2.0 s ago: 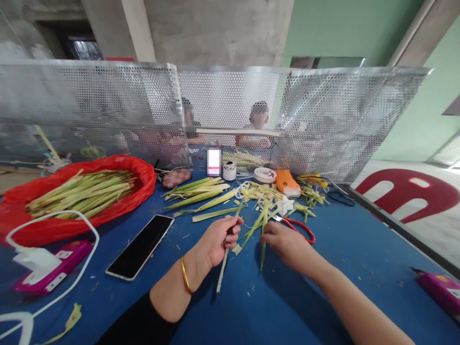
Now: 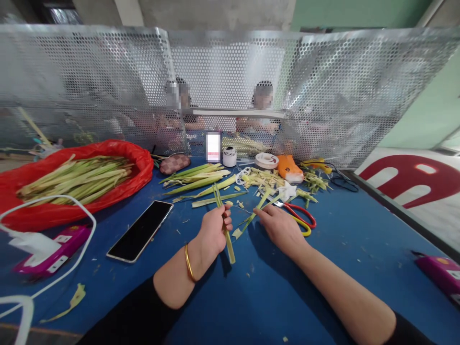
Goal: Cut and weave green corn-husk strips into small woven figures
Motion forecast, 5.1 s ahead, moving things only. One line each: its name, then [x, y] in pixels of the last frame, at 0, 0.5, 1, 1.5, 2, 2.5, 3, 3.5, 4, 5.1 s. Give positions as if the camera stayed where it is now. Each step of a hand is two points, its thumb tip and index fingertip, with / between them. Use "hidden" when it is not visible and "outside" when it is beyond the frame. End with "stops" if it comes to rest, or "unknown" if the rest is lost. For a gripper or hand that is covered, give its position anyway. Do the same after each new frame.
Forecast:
bunch of green corn-husk strips: [224, 225] [230, 226] [248, 246] [247, 249] [234, 230] [235, 230] [243, 228] [250, 212] [248, 206] [241, 216]
green corn-husk strip: [254, 213] [264, 219] [262, 243] hidden hidden hidden hidden hidden hidden hidden
green corn-husk strip: [266, 207] [266, 207] [266, 207] [262, 211] [259, 213] [283, 226] [249, 245] hidden hidden hidden
left hand: [225, 206]/[230, 207] [234, 206]/[238, 208] [261, 222]/[266, 228] [258, 225]/[262, 231] [237, 205]/[242, 212] [239, 207]/[245, 213] [247, 207]/[251, 214] [256, 208]/[262, 215] [254, 208]/[257, 222] [252, 205]/[250, 219]
right hand: [263, 220]/[253, 214] [273, 213]/[261, 209] [271, 218]/[272, 223] [261, 222]/[261, 228] [271, 210]/[265, 212] [272, 208]/[271, 213] [250, 230]/[253, 235] [246, 241]/[248, 244] [248, 243]/[248, 244] [258, 228]/[261, 232]

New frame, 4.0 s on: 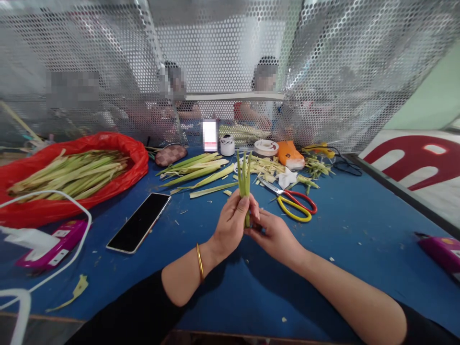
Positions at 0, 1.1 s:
bunch of green corn-husk strips: [245, 195] [237, 204]
right hand: [246, 231]/[245, 232] [255, 216]/[259, 220]

